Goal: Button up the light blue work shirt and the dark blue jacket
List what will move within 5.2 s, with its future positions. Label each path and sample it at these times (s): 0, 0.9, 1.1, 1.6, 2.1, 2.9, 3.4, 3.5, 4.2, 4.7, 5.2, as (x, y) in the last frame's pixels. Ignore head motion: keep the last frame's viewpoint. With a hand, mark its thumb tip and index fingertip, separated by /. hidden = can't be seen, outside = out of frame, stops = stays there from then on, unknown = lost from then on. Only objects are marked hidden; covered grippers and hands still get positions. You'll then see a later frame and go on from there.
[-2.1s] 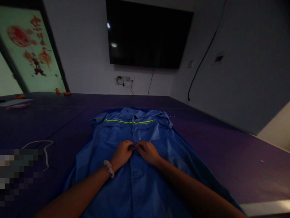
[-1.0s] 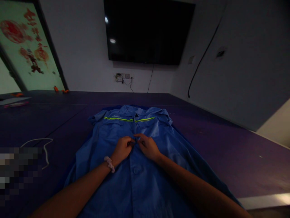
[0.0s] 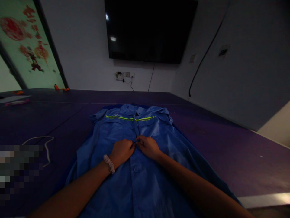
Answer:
left hand: (135, 145)/(131, 150) (133, 145)/(131, 149) (133, 144)/(131, 149) (142, 152)/(133, 157) (144, 155)/(135, 156) (140, 151)/(133, 158) (138, 156)/(132, 158) (137, 159)/(132, 159) (135, 161)/(133, 162) (143, 165)/(132, 167) (142, 164)/(132, 169)
right hand: (138, 144)/(135, 141) (138, 144)/(135, 141) (138, 145)/(135, 141) (141, 139)/(138, 136) (142, 131)/(139, 129) (136, 160)/(143, 161) (134, 163)/(139, 161) (134, 164)/(139, 162) (137, 162)/(141, 162) (138, 160)/(141, 165) (139, 161)/(141, 165)

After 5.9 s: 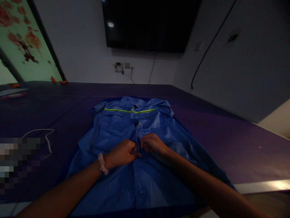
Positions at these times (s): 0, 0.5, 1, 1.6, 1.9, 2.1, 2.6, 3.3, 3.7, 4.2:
right hand: (141, 141)/(141, 148) (144, 157)/(137, 152) (142, 157)/(136, 154) (142, 156)/(137, 154) (142, 156)/(138, 155) (142, 156)/(138, 155) (142, 157)/(136, 154) (138, 156)/(136, 153) stops

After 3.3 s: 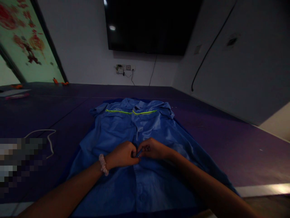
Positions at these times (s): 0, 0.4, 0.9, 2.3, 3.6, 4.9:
left hand: (138, 160)/(133, 162) (138, 160)/(133, 163) (138, 160)/(133, 163) (146, 165)/(136, 169) (145, 176)/(137, 174) (138, 177)/(138, 178)
right hand: (139, 158)/(137, 155) (139, 157)/(138, 155) (139, 158)/(139, 155) (140, 151)/(138, 150) (144, 143)/(143, 141) (143, 180)/(146, 178)

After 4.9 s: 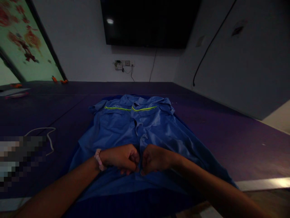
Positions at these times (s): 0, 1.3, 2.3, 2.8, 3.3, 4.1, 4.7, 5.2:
left hand: (136, 172)/(137, 174) (143, 179)/(140, 177) (142, 176)/(134, 177) (144, 178)/(135, 177) (144, 178)/(136, 179) (143, 174)/(133, 174) (144, 177)/(132, 175) (144, 177)/(136, 174)
right hand: (142, 175)/(144, 173) (145, 176)/(141, 167) (143, 175)/(139, 173) (143, 171)/(141, 170) (142, 174)/(140, 171) (146, 179)/(146, 171) (146, 182)/(145, 171) (145, 178)/(144, 167)

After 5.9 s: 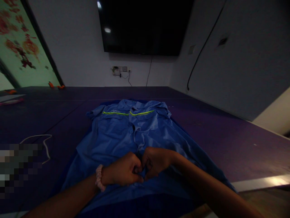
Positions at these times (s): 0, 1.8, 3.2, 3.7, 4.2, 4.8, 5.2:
light blue work shirt: (135, 148) (134, 134) stops
left hand: (142, 182)/(134, 178) (130, 108)/(131, 111) (131, 114)/(131, 115) (129, 113)/(130, 115) (129, 113)/(130, 113) stops

